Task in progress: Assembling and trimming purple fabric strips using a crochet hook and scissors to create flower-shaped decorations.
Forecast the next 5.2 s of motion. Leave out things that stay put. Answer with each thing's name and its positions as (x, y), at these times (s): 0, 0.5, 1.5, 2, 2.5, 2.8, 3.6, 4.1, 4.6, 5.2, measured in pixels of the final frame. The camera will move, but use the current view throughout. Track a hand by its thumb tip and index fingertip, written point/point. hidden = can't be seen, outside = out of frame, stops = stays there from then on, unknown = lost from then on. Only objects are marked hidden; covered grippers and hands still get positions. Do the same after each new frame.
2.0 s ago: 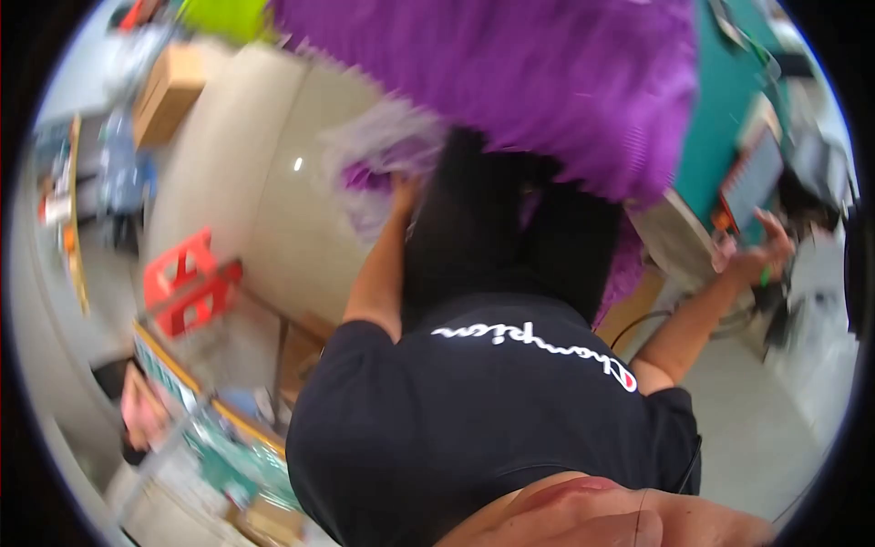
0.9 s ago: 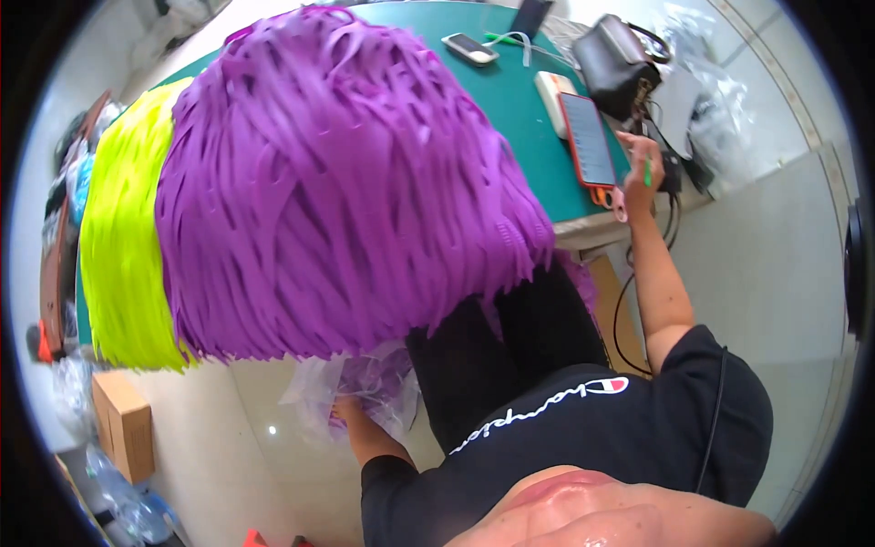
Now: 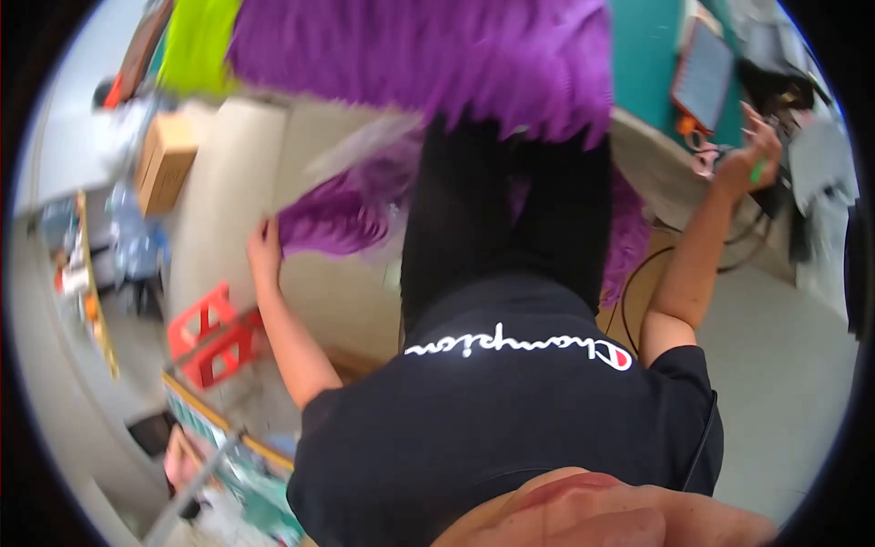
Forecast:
green-handled crochet hook: (757, 167) (703, 196) (549, 215) (614, 251) (571, 188) (594, 215) (600, 233) (606, 195) (604, 192) (626, 174)
purple sheet of joined strips: (342, 216) (256, 252) (451, 210) (492, 213) (503, 241) (481, 232) (518, 230) (506, 205) stops
left hand: (276, 217)/(274, 222) (149, 260)/(154, 252) (369, 200)/(357, 180) (450, 208)/(450, 177) (486, 226)/(491, 199) (419, 308)/(472, 176) (502, 203)/(523, 191) (518, 202)/(516, 181) (515, 199)/(513, 175) (518, 197)/(512, 171)
right hand: (764, 128)/(750, 117) (702, 132)/(676, 123) (534, 218)/(544, 207) (566, 218)/(609, 236) (496, 190)/(491, 131) (571, 204)/(575, 205) (564, 216)/(567, 200) (568, 197)/(565, 191) (566, 192)/(564, 186) (592, 172)/(581, 170)

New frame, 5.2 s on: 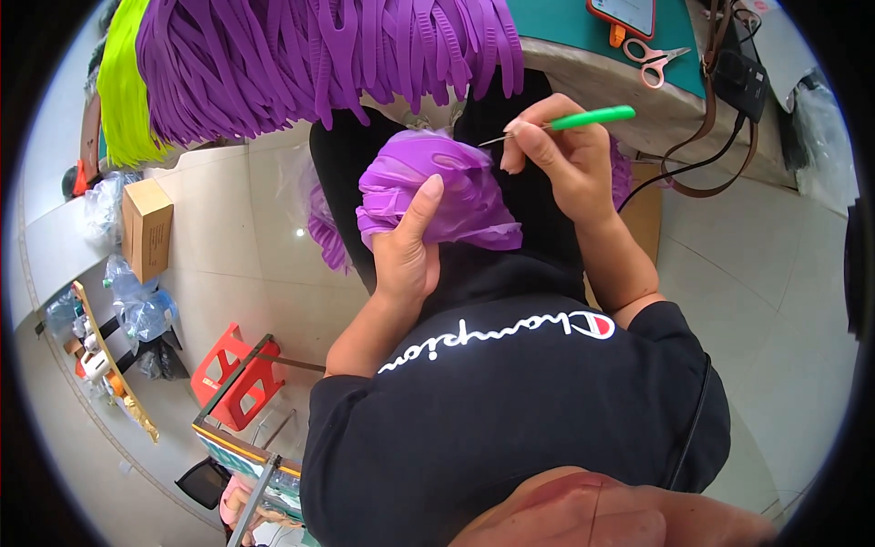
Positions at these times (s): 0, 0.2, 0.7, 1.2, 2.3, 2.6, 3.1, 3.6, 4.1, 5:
green-handled crochet hook: (569, 123) (537, 181) (586, 156) (802, 247) (545, 162) (563, 141) (586, 179) (792, 273) (691, 190) (585, 129)
purple sheet of joined strips: (435, 191) (431, 187) (437, 182) (408, 162) (422, 179) (431, 172) (432, 172) (427, 178) (383, 184) (408, 195)
left hand: (441, 184)/(431, 154) (439, 181)/(426, 145) (423, 176)/(430, 147) (338, 167)/(349, 150) (445, 186)/(434, 155) (445, 180)/(437, 151) (420, 174)/(420, 144) (336, 172)/(350, 158) (339, 194)/(347, 173) (405, 205)/(406, 175)
right hand: (522, 131)/(509, 132) (497, 152)/(486, 139) (552, 120)/(543, 112) (792, 214)/(787, 207) (490, 163)/(484, 160) (517, 143)/(502, 145) (579, 117)/(578, 119) (812, 251)/(808, 246) (657, 172)/(647, 162) (557, 114)/(543, 109)

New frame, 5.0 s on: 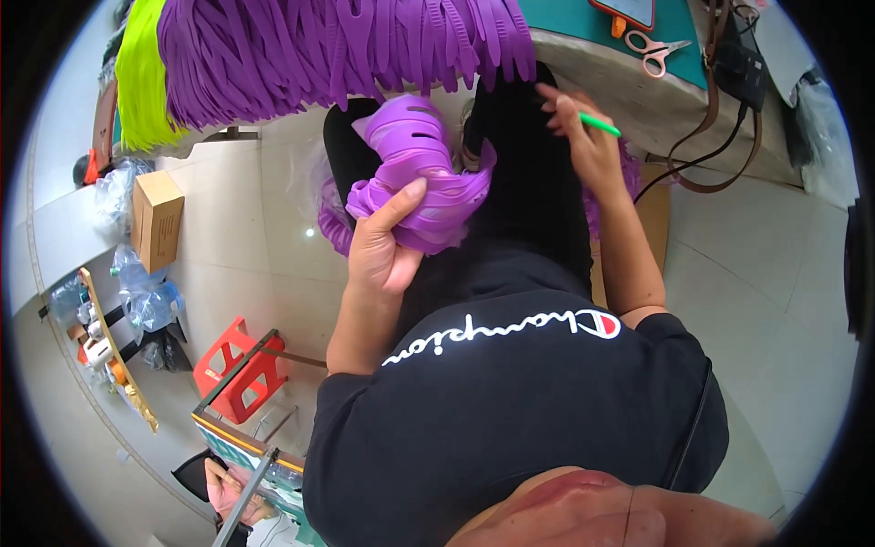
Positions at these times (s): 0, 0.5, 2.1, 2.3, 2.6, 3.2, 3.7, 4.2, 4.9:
green-handled crochet hook: (591, 122) (540, 156) (630, 165) (532, 174) (523, 151) (541, 142) (635, 137) (692, 171) (524, 140)
purple sheet of joined strips: (417, 178) (426, 171) (386, 177) (410, 163) (419, 163) (413, 158) (405, 162) (359, 176) (410, 172)
left hand: (413, 185)/(416, 159) (445, 181)/(437, 155) (355, 179)/(369, 160) (414, 180)/(414, 151) (431, 178)/(424, 145) (428, 169)/(385, 127) (387, 166)/(343, 131) (336, 191)/(291, 162) (435, 177)/(350, 129)
right hand: (563, 106)/(550, 102) (485, 167)/(474, 166) (581, 131)/(568, 103) (476, 165)/(469, 160) (474, 162)/(468, 152) (488, 139)/(472, 138) (628, 87)/(614, 86) (682, 140)/(679, 124) (469, 165)/(463, 154)

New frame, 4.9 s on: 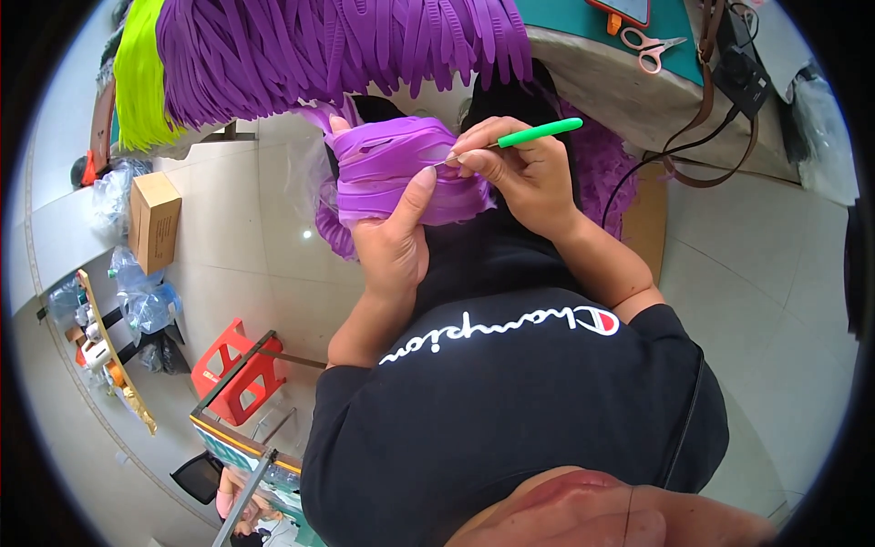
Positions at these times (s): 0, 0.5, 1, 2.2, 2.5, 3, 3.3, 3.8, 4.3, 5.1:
green-handled crochet hook: (522, 137) (534, 141) (497, 178) (723, 199) (645, 158) (520, 164) (533, 162) (535, 156) (537, 152) (518, 163)
purple sheet of joined strips: (407, 170) (408, 167) (412, 170) (354, 179) (379, 185) (401, 165) (402, 164) (409, 169) stops
left hand: (432, 175)/(346, 126) (440, 178)/(345, 127) (459, 184)/(359, 129) (319, 193)/(313, 165) (350, 195)/(359, 178) (418, 205)/(398, 142) (425, 192)/(398, 139) (437, 193)/(403, 138) stops
right hand: (467, 162)/(460, 151) (479, 135)/(477, 128) (461, 143)/(465, 126) (716, 162)/(712, 164) (610, 131)/(592, 119) (470, 176)/(462, 167) (483, 171)/(476, 164) (488, 165)/(476, 159) (484, 141)/(483, 133) (471, 147)/(474, 134)

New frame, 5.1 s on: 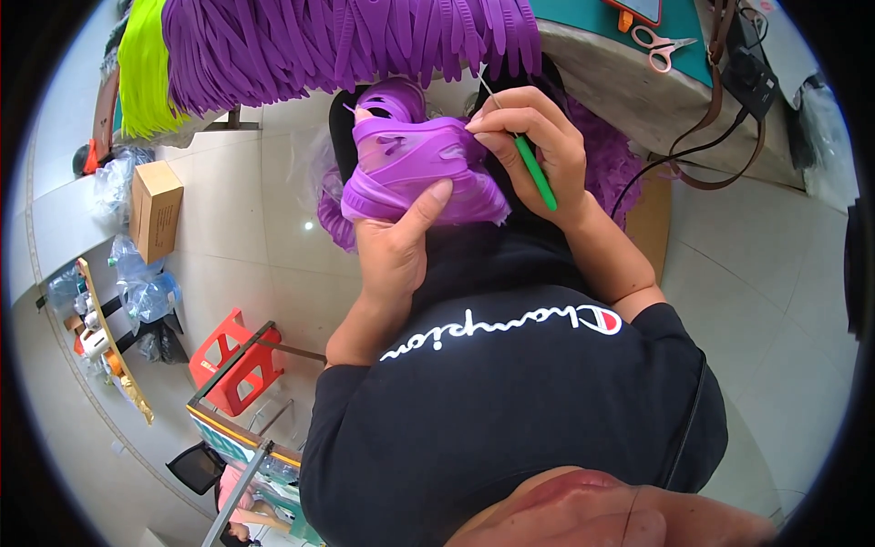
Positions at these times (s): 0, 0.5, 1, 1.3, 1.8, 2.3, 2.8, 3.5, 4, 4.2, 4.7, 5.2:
green-handled crochet hook: (526, 156) (526, 162) (795, 222) (651, 172) (523, 135) (541, 134) (546, 166) (652, 182) (511, 132) (513, 133) (542, 135) (495, 184)
purple sheet of joined strips: (414, 164) (417, 163) (369, 145) (387, 159) (408, 167) (410, 170) (416, 171) (373, 156) (377, 157) (379, 155) (384, 162) (389, 159)
left hand: (446, 182)/(407, 127) (435, 179)/(404, 128) (300, 180)/(305, 163) (354, 185)/(368, 165) (418, 188)/(411, 146) (427, 186)/(416, 139) (416, 189)/(398, 142) (362, 185)/(349, 157) (408, 184)/(384, 136) (410, 183)/(382, 134) (411, 189)/(362, 134) (419, 198)/(399, 157)
right hand: (479, 137)/(482, 125) (506, 115)/(511, 106) (791, 200)/(784, 193) (616, 160)/(595, 129) (480, 148)/(462, 161) (483, 140)/(475, 139) (518, 108)/(519, 104) (610, 174)/(583, 141) (463, 153)/(448, 152) (467, 150)/(452, 148) (491, 119)/(478, 111) (450, 166)/(446, 168)

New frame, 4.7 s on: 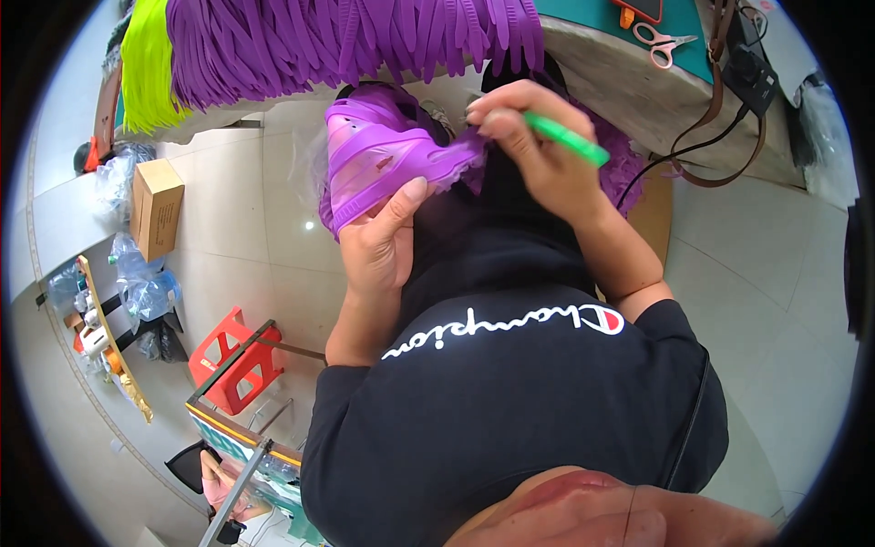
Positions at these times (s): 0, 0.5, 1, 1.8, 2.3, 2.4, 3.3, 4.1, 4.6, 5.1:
green-handled crochet hook: (550, 130) (501, 179) (527, 152) (654, 167) (577, 104) (566, 106) (530, 205) (486, 146) (508, 139) (474, 121)
purple sheet of joined strips: (390, 156) (394, 153) (386, 160) (367, 171) (397, 158) (397, 159) (386, 198) (418, 170) (364, 168) (372, 143)
left hand: (417, 184)/(367, 128) (424, 194)/(404, 152) (419, 196)/(385, 155) (241, 237)/(243, 197) (340, 216)/(350, 212) (354, 222)/(363, 221) (279, 193)/(295, 173) (366, 166)/(404, 154) (382, 161)/(382, 131) (385, 128)/(378, 114)
right hand: (499, 113)/(485, 105) (457, 161)/(452, 163) (501, 129)/(490, 137) (616, 160)/(628, 153) (566, 95)/(577, 96) (554, 94)/(565, 94) (500, 220)/(518, 200) (439, 152)/(468, 140) (476, 127)/(470, 116) (431, 123)/(426, 94)

